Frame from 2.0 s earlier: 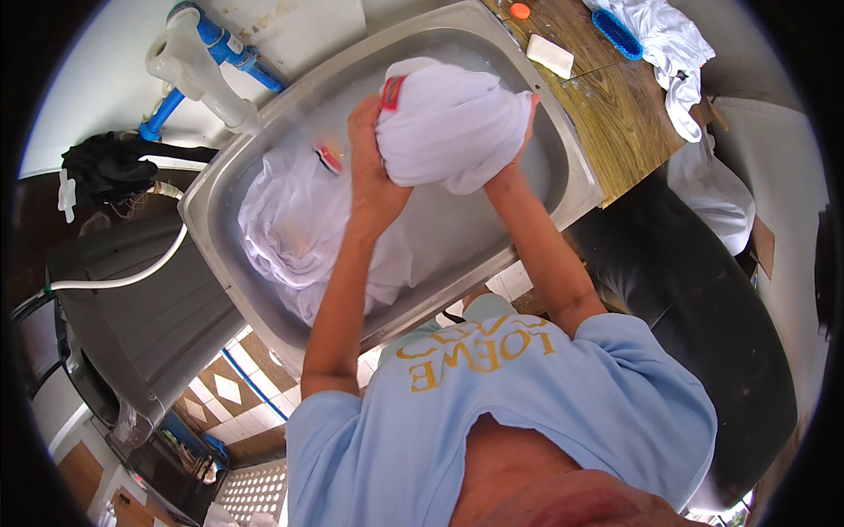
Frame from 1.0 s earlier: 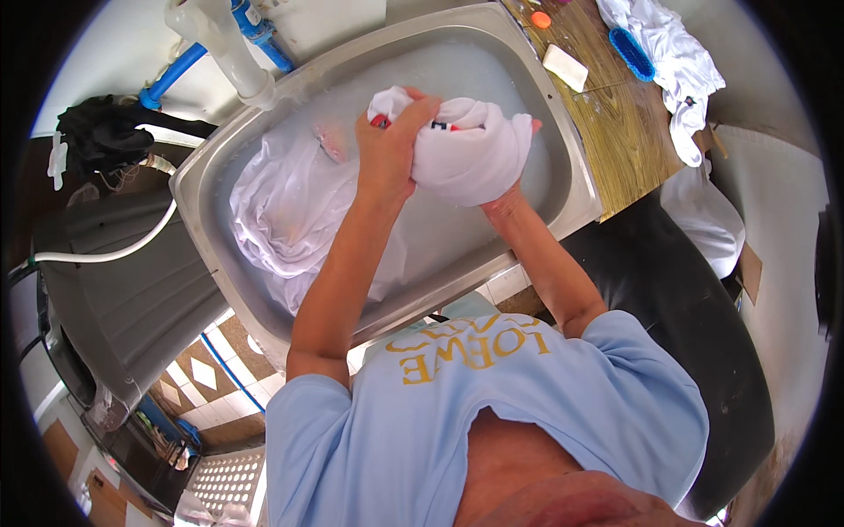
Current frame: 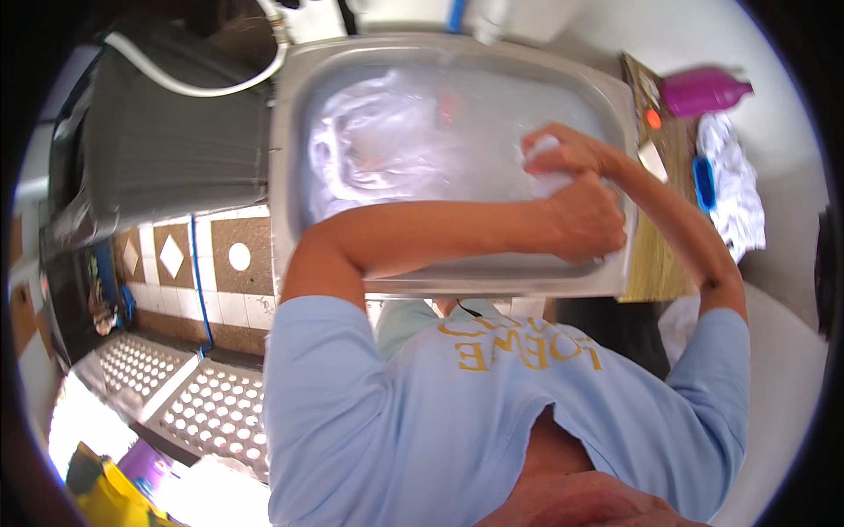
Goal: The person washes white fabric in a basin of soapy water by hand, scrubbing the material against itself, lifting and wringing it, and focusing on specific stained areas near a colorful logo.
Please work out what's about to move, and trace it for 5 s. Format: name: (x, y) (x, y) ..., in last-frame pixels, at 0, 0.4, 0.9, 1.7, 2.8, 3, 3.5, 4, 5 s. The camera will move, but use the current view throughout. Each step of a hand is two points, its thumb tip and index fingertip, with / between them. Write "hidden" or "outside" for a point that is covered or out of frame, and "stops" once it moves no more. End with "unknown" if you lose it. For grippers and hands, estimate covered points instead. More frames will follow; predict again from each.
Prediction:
white garment with red label: (551, 174) (535, 197) (45, 174) hidden hidden hidden hidden hidden hidden
white Dickies logo T-shirt: (380, 138) (380, 138) (380, 138) (380, 155) (383, 149) (385, 147) (354, 148) (379, 147) (407, 139)
left hand: (589, 242)/(591, 238) (574, 256)/(578, 255) unknown
right hand: (536, 171)/(536, 169) (517, 195)/(523, 194) (508, 98)/(456, 122) (436, 153)/(443, 138) (463, 95)/(463, 98) (463, 95)/(468, 97) (416, 85)/(413, 81) (447, 144)/(451, 152) (508, 130)/(475, 136)

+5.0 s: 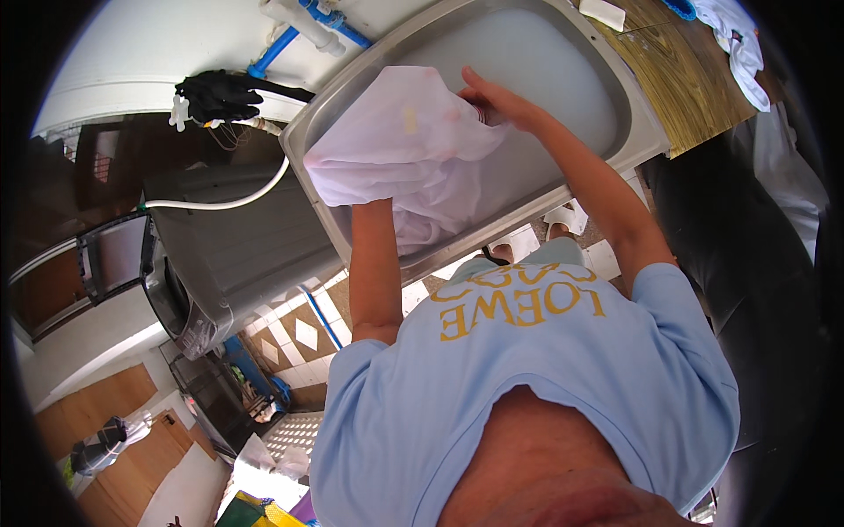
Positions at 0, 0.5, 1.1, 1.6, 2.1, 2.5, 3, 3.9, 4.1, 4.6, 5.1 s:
white Dickies logo T-shirt: (402, 138) (407, 105) (422, 86) (456, 79) (472, 84) (478, 109) (482, 102) (475, 100) (475, 100) (489, 118) (479, 105)
left hand: (346, 123)/(365, 103) (344, 84)/(363, 67) (357, 70)/(372, 55) (396, 69)/(407, 58) (415, 75)/(425, 64) (393, 125)/(401, 113) (428, 105)/(418, 94) (425, 94)/(426, 91) (445, 100)/(439, 98) (483, 52)/(479, 58) (524, 63)/(516, 61)
right hand: (461, 80)/(451, 101) (496, 43)/(465, 73) (558, 29)/(490, 44) (609, 36)/(533, 30) (543, 60)/(525, 51) (551, 60)/(539, 50) (543, 62)/(531, 48) (514, 41)/(508, 35) (505, 38)/(494, 38) (478, 61)/(466, 68) (493, 69)/(488, 68)

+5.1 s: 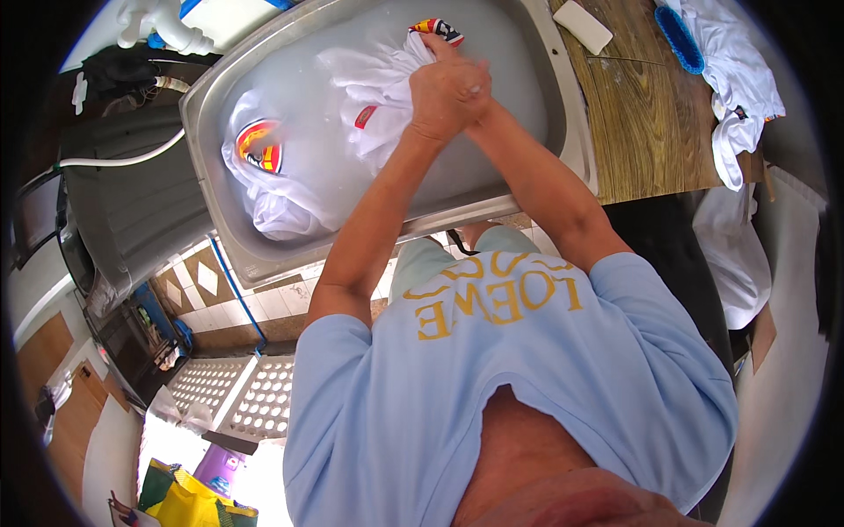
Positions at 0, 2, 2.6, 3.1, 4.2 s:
white Dickies logo T-shirt: (385, 95) (424, 89) (420, 79) (404, 107) (399, 107)
left hand: (453, 56)/(445, 51) outside (399, 60)/(398, 55) (403, 66)/(376, 56) (392, 14)/(386, 29)
right hand: (415, 55)/(410, 52) (429, 45)/(430, 32) (456, 25)/(445, 11) (421, 51)/(425, 45) (409, 16)/(402, 23)

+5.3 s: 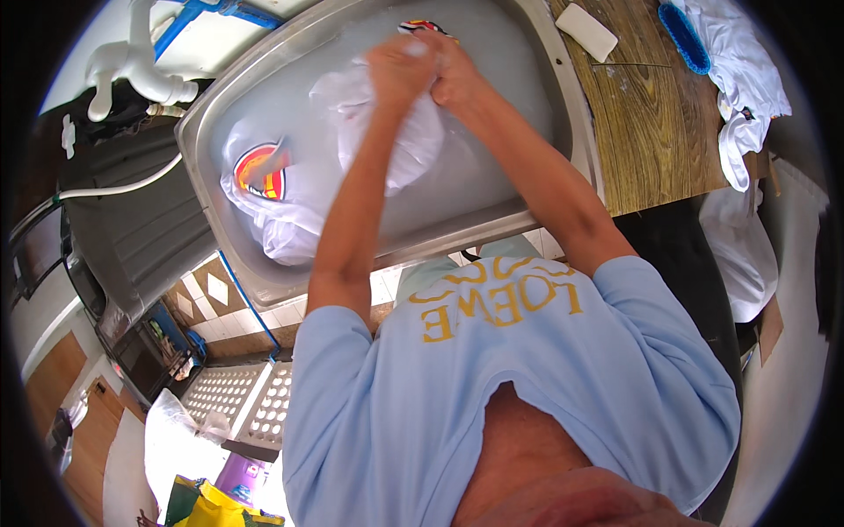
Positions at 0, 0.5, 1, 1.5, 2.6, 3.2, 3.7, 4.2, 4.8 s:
white Dickies logo T-shirt: (396, 119) (409, 92) (403, 120) (386, 103) (412, 79) (412, 78) (389, 70) (399, 84) (387, 114)
left hand: (429, 43)/(415, 45) (354, 63)/(354, 61) (375, 90)/(365, 71) (503, 64)/(495, 57) (325, 76)/(332, 83) (333, 60)/(333, 59) (294, 63)/(298, 62) (342, 55)/(358, 59) (448, 30)/(431, 36)
right hand: (428, 27)/(411, 35) (483, 25)/(467, 17) (432, 59)/(440, 49) (440, 20)/(412, 28) (480, 1)/outside (489, 4)/outside (456, 8)/outside (428, 19)/(418, 22) (421, 35)/(402, 33)

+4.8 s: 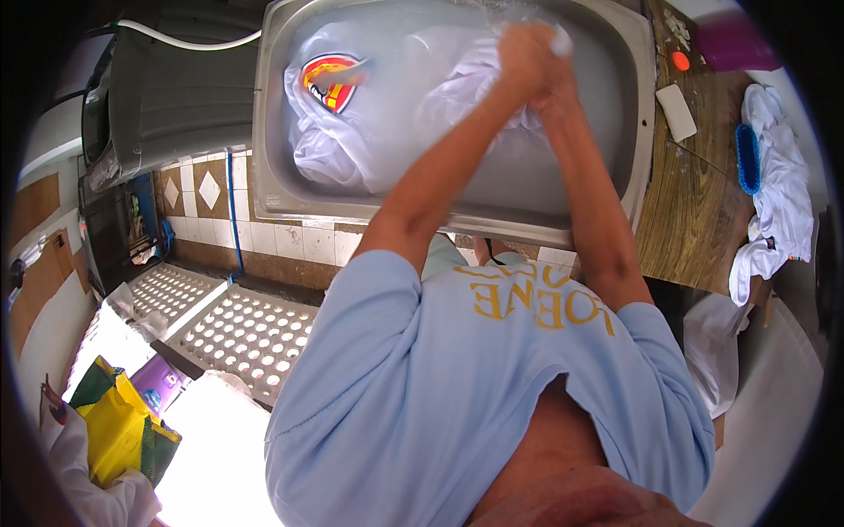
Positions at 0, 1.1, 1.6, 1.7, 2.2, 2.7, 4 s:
white Dickies logo T-shirt: (475, 90) (506, 82) (523, 62) (521, 63) (521, 53) (544, 71) (543, 71)
left hand: (565, 50)/(548, 47) (509, 10)/(492, 20) (412, 19)/(412, 18) (409, 19)/(410, 17) (383, 32)/(380, 26) (472, 1)/outside outside
right hand: (545, 41)/(525, 31) (549, 32)/(532, 30) (635, 46)/(605, 39) (635, 45)/(605, 38) (648, 32)/(619, 21) (619, 34)/(604, 21) (651, 94)/(636, 64)

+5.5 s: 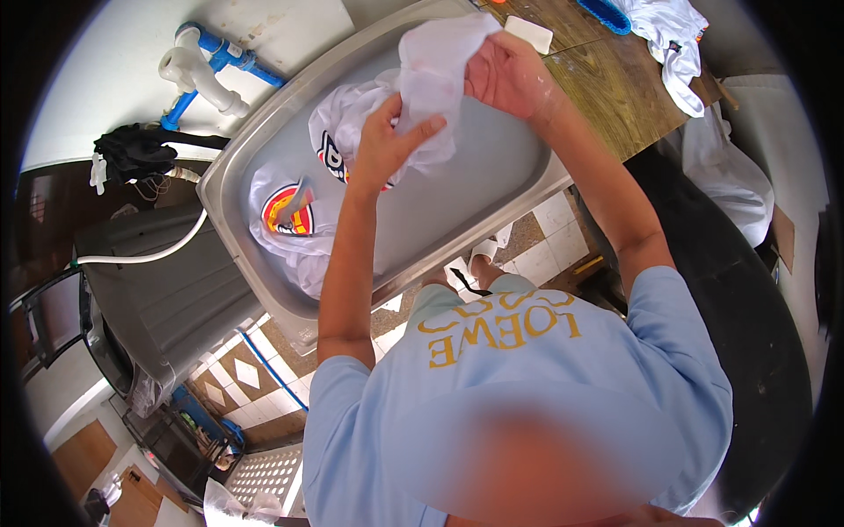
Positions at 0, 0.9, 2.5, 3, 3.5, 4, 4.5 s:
white Dickies logo T-shirt: (409, 99) (381, 79) (477, 107) (463, 107) (443, 108) (443, 161) (454, 148)
left hand: (434, 117)/(423, 101) (230, 45)/(243, 23) (321, 62)/(345, 60) unknown
right hand: (481, 27)/(436, 29) (488, 47)/(482, 38) outside unknown

